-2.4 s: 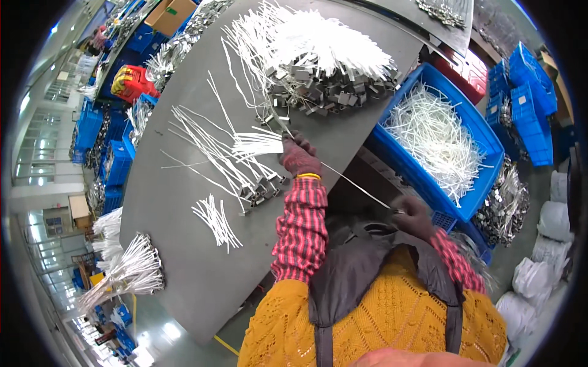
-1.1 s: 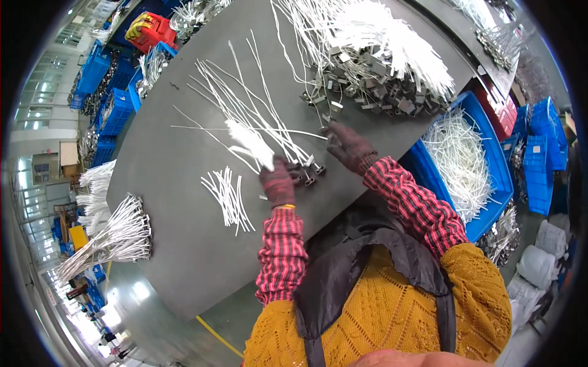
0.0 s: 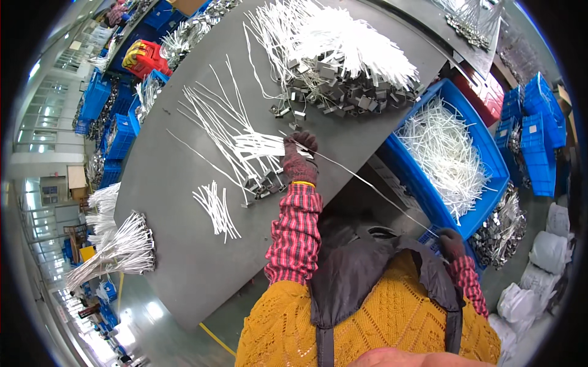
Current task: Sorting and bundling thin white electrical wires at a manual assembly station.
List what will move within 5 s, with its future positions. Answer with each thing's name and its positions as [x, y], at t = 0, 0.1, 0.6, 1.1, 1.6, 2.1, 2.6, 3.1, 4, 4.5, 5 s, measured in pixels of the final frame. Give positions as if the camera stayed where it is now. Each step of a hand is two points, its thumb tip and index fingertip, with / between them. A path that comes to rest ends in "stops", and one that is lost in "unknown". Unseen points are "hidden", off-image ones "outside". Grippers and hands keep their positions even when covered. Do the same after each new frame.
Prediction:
bunch of short white sleeves: [263, 145] [257, 146] [252, 149] [261, 147] [250, 159] [301, 141] [270, 147] [286, 150] [290, 134] [273, 144] [273, 146]
long white wire with metal terminal: [366, 182] [368, 182] [361, 183] [227, 134] hidden hidden hidden hidden hidden hidden hidden
long white wire with metal terminal: hidden hidden hidden hidden [307, 106] [362, 177] [383, 188] [299, 155] hidden hidden hidden
long white wire with metal terminal: hidden hidden hidden hidden hidden hidden hidden hidden [311, 111] [377, 188] [366, 191]
left hand: [285, 136]/[294, 134] [280, 136]/[289, 133] [276, 141]/[286, 139] [283, 155]/[288, 158] [275, 157]/[285, 157] [328, 136]/[336, 137] [295, 133]/[303, 129] [313, 154]/[320, 154] [312, 140]/[321, 143] [297, 134]/[307, 132] [297, 143]/[309, 141]
right hand: [439, 237]/[436, 232] [447, 243]/[445, 238] [435, 232]/[431, 228] [295, 150]/[297, 134] [324, 160]/[319, 156] [408, 225]/[407, 222] [452, 257]/[453, 251] [362, 191]/[361, 168] [325, 187]/[322, 180] [450, 250]/[450, 246] [431, 229]/[430, 219]

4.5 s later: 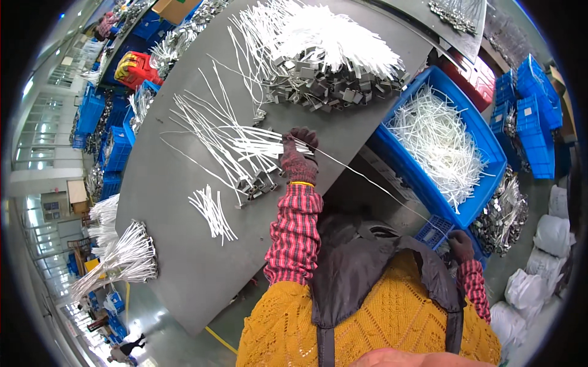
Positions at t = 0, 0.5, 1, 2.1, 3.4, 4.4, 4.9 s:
bunch of short white sleeves: [262, 144] [261, 146] [245, 152] [284, 144] [263, 160] [203, 179] [218, 181]
long white wire with metal terminal: [369, 181] [357, 185] [227, 137] hidden hidden hidden hidden
long white wire with metal terminal: hidden hidden hidden [343, 168] [239, 143] hidden hidden
long white wire with metal terminal: hidden hidden hidden hidden [251, 114] [253, 103] [253, 101]
left hand: [285, 133]/[294, 130] [285, 141]/[297, 139] [266, 159]/[271, 161] [306, 138]/[315, 137] [286, 155]/[298, 152] [223, 172]/[231, 170] [243, 174]/[250, 169]
right hand: [451, 240]/[450, 235] [429, 219]/[427, 209] [286, 151]/[278, 133] [409, 210]/[407, 203] [319, 176]/[314, 149] [284, 131]/[280, 123] [274, 125]/[273, 120]

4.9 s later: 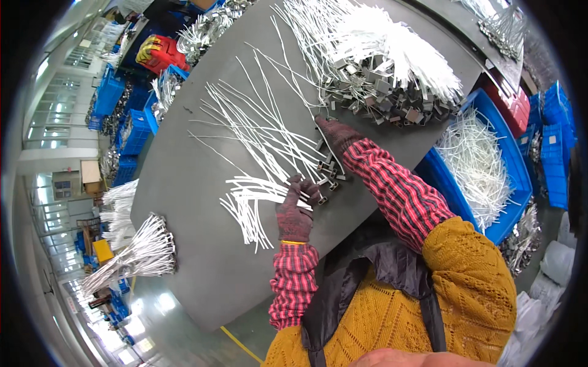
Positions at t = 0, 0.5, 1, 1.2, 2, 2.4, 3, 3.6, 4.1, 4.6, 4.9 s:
bunch of short white sleeves: [262, 190] [255, 192] [308, 118] [306, 112] [305, 91] [276, 135] [287, 199] [338, 211] [213, 228] stops
long white wire with metal terminal: [303, 103] [303, 118] hidden hidden hidden hidden hidden hidden hidden hidden hidden
long white wire with metal terminal: hidden [325, 89] [335, 97] [346, 110] [391, 184] [409, 206] [407, 212] [333, 187] [304, 132] [313, 134] [302, 124]
left hand: [291, 185]/[298, 179] [286, 184]/[295, 181] [333, 131]/[333, 136] [333, 122]/[343, 126] [326, 99]/[333, 103] [305, 132]/[314, 134] [307, 171]/[316, 165] [369, 198]/[375, 199] [239, 228]/[244, 229] [222, 232]/[213, 235] [261, 209]/[264, 206]
right hand: [323, 131]/[320, 124] [337, 141]/[333, 133] [356, 169]/[344, 161] [362, 176]/[351, 167] [440, 261]/[441, 256] [469, 279]/[468, 273] [480, 255]/[478, 251] [395, 219]/[392, 195] [328, 200]/[329, 188] [346, 211]/[349, 182] [343, 197]/[339, 183]

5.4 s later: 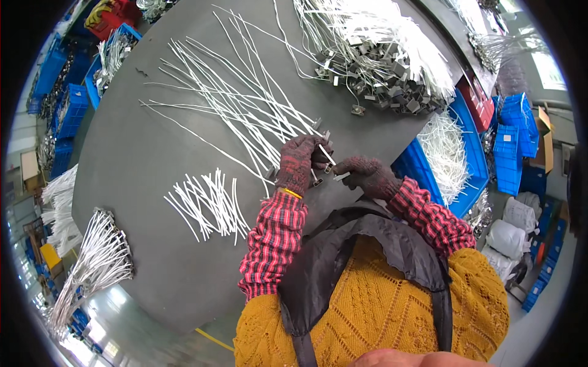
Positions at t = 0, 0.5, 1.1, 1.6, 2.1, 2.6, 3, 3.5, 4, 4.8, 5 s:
bundle of long white wires with metal terminals: [248, 108] [250, 126] [261, 120] [247, 151] [223, 100] outside outside [251, 47] [203, 94] [213, 134] [206, 138]
left hand: [309, 136]/[319, 140] [248, 167]/[253, 167] [292, 153]/[289, 154] [276, 173]/[273, 166] unknown
right hand: [345, 183]/[335, 168] [289, 113]/[296, 105] [273, 143]/[289, 142] [278, 172]/[269, 164] [324, 163]/[260, 49] [295, 85]/outside [343, 63]/[310, 28] [316, 135]/[307, 124] [297, 124]/[285, 118] [271, 141]/[263, 136] [270, 141]/[267, 143]

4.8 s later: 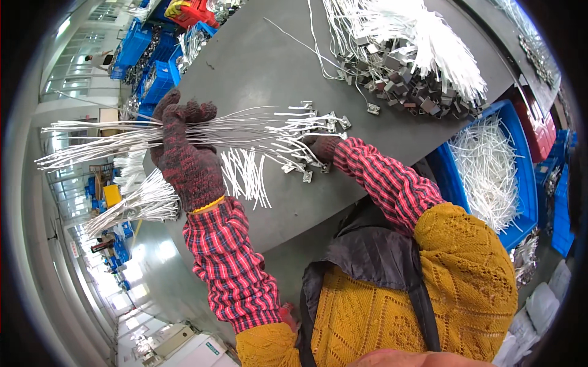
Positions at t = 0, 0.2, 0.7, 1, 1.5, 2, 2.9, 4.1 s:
bundle of long white wires with metal terminals: [202, 135] [202, 137] [199, 144] [195, 146] [205, 144] [214, 132] [307, 201] [314, 221]
left hand: [175, 109]/[175, 96] [175, 111]/[175, 99] [167, 115]/[172, 106] [169, 108]/[185, 102] [196, 109]/[202, 104] [209, 106]/[225, 97] [299, 244]/[300, 238] [324, 232]/[327, 234]
right hand: [302, 153]/[299, 148] [302, 153]/[300, 155] [305, 155]/[302, 153] [351, 190]/[343, 180] [351, 146]/[340, 134] [269, 182]/[247, 122] [289, 220]/[308, 213] [433, 112]/[429, 111]

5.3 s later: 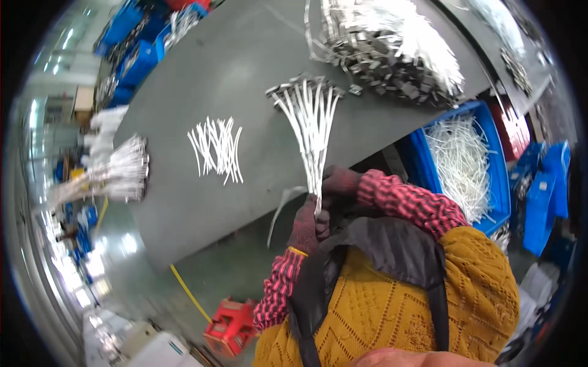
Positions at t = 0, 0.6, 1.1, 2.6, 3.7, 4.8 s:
bundle of long white wires with metal terminals: [316, 191] [318, 182] [317, 187] [316, 180] [317, 177] [314, 176]
flat white tie strip: [285, 200] [295, 210] [278, 194] [327, 158] [328, 176] [296, 164]
left hand: [313, 197]/[323, 206] [323, 209]/[320, 196] [311, 190]/[318, 190] [293, 192]/[294, 183] [302, 188]/[291, 175] [300, 187]/[306, 187]
right hand: [318, 193]/[315, 193] [295, 174]/[295, 171] [330, 180]/[327, 182] [319, 172]/[313, 177] [318, 176]/[314, 167] [322, 182]/[320, 185]

